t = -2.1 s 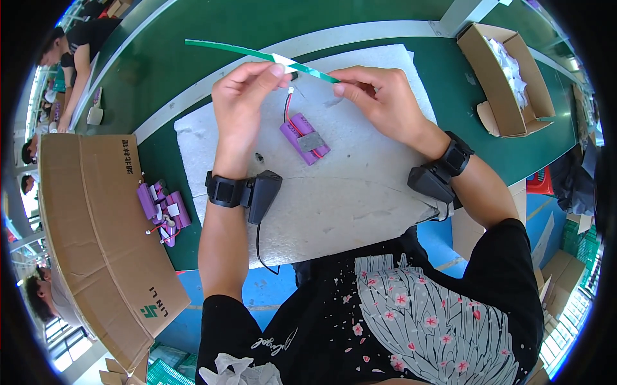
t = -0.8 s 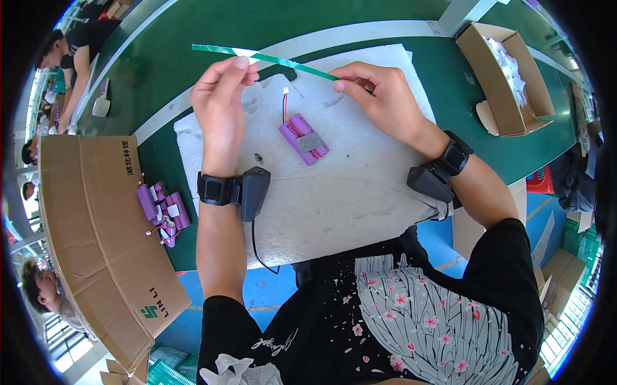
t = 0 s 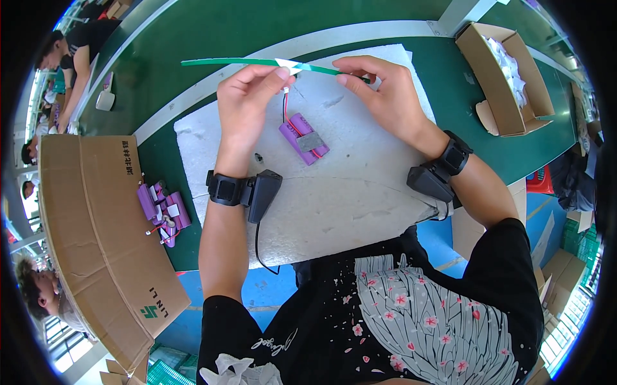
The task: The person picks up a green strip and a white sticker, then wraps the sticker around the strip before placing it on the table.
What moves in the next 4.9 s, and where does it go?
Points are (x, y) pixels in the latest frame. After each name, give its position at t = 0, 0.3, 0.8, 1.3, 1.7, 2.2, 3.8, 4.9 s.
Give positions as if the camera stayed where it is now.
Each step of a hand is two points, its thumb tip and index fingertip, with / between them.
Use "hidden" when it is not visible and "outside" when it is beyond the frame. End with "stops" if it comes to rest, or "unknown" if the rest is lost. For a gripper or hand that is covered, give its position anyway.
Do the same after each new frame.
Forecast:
green plastic strip: (270, 63) (259, 63) (259, 57) (274, 60) (286, 60) (284, 61) (260, 61) (261, 62)
white sticker: (286, 64) (296, 68) (281, 62) (263, 58) (248, 56) (267, 60) (300, 72) (296, 69)
left hand: (282, 71)/(284, 69) (294, 76)/(295, 73) (278, 71)/(280, 67) unknown
right hand: (344, 79)/(338, 65) (344, 85)/(335, 67) (346, 85)/(339, 75) (341, 91)/(337, 79) (348, 79)/(346, 70) (347, 79)/(343, 67) (342, 90)/(331, 78) (343, 86)/(336, 75)

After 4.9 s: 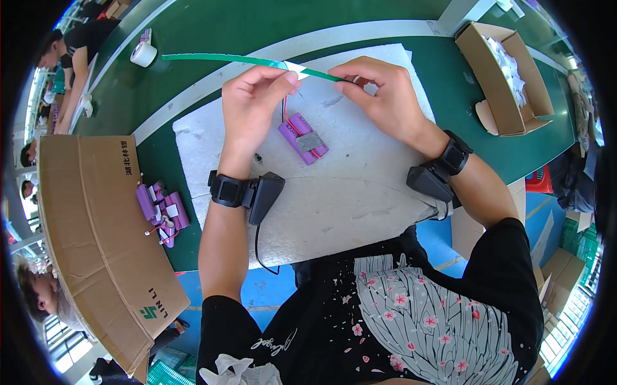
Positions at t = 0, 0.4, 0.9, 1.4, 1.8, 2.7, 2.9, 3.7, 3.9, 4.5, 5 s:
green plastic strip: (260, 62) (262, 65) (264, 58) (270, 58) (266, 58) (272, 56) (270, 58) (271, 58) (261, 55) (263, 60) (267, 52)
white sticker: (295, 68) (295, 68) (276, 61) (256, 57) (262, 58) (246, 55) (259, 58) (236, 53) (269, 59) (259, 57) (289, 67)
left hand: (291, 77)/(292, 73) (289, 76)/(290, 73) (274, 71)/(276, 66) (250, 65)/(256, 60) (257, 65)/(261, 62) (241, 64)/(247, 58) (249, 65)/(255, 60) (230, 63)/(236, 57) (260, 66)/(265, 63) (255, 67)/(260, 62) (282, 74)/(286, 70)
right hand: (343, 85)/(335, 75) (344, 84)/(337, 74) (345, 83)/(338, 71) (347, 79)/(340, 68) (345, 81)/(340, 71) (348, 76)/(343, 63) (348, 76)/(342, 63) (346, 79)/(341, 65) (341, 92)/(332, 76) (336, 107)/(325, 91) (338, 102)/(325, 87)

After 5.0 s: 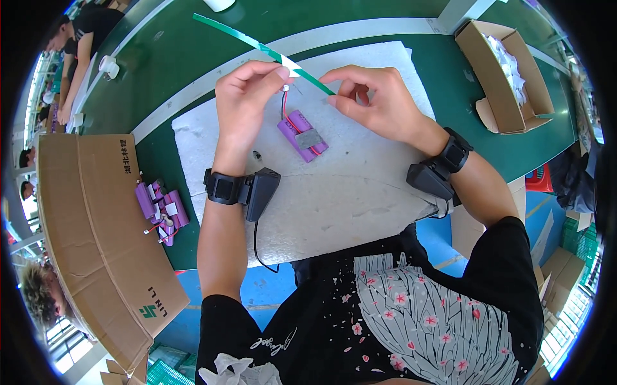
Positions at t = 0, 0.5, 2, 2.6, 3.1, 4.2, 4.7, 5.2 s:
green plastic strip: (267, 50) (268, 59) (265, 62) (267, 60) (267, 61) (263, 63) (272, 62) (274, 63)
white sticker: (289, 64) (261, 56) (238, 53) (260, 57) (276, 65) (310, 80) (298, 70) (292, 68)
left hand: (282, 72)/(286, 68) (251, 64)/(256, 60) (228, 62)/(235, 57) (252, 63)/(257, 59) (271, 68)/(275, 67) (305, 86)/(304, 81) (295, 80)/(294, 75) (289, 77)/(288, 73)
right hand: (338, 100)/(325, 85) (339, 103)/(328, 88) (333, 97)/(330, 85) (334, 96)/(336, 87) (338, 94)/(341, 88) (336, 95)/(336, 89) (335, 97)/(335, 86) (335, 89)/(336, 82)

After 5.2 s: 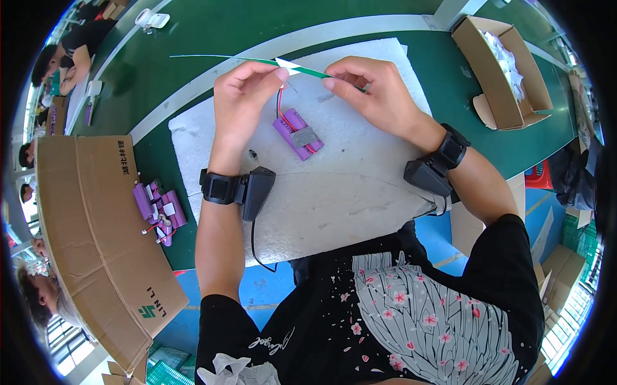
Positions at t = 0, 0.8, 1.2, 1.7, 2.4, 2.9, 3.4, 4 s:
white sticker: (286, 65) (292, 67) (289, 65) (269, 56) (220, 49) (208, 51) (219, 49) (293, 65)
left hand: (284, 75)/(283, 71) (285, 76)/(284, 71) (282, 75)/(283, 70) (261, 65)/(265, 60) (210, 60)/(217, 55) (200, 60)/(207, 55) (209, 59)/(217, 54) (287, 74)/(287, 70)

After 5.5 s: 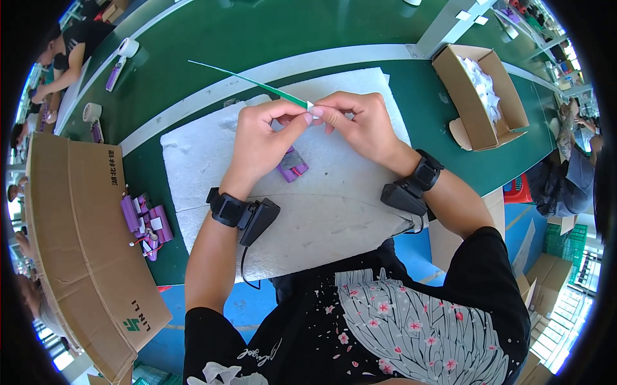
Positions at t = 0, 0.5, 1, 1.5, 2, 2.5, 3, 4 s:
green plastic strip: (267, 88) (264, 84) (253, 83) (259, 87) (259, 86) (256, 84) (246, 89) (260, 84)
white sticker: (310, 107) (304, 109) (282, 103) (249, 91) (254, 92) (274, 99) (281, 104) (205, 85)
left hand: (308, 120)/(308, 114) (306, 119)/(305, 114) (286, 104)/(287, 102) (250, 90)/(255, 90) (248, 90)/(253, 89) (274, 96)/(277, 96) (281, 103)/(283, 102) (206, 85)/(213, 83)
right hand: (317, 111)/(314, 110) (318, 112)/(311, 110) (311, 117)/(308, 107) (313, 115)/(309, 106) (312, 113)/(307, 105) (312, 114)/(307, 104) (312, 112)/(307, 99) (318, 103)/(315, 91)

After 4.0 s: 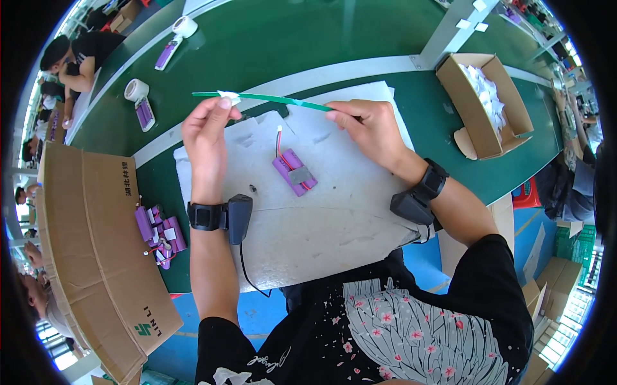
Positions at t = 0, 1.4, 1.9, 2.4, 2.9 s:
green plastic strip: (277, 99) (361, 38) hidden outside outside
white sticker: (229, 97) (191, 93) (233, 66) (230, 58) (230, 58)
left hand: (224, 100)/(231, 98) (205, 94)/(211, 93) (228, 66)/(230, 75) (222, 77)/(229, 77) (230, 78)/(236, 72)
right hand: (332, 117)/(329, 106) (367, 83)/(356, 79) unknown

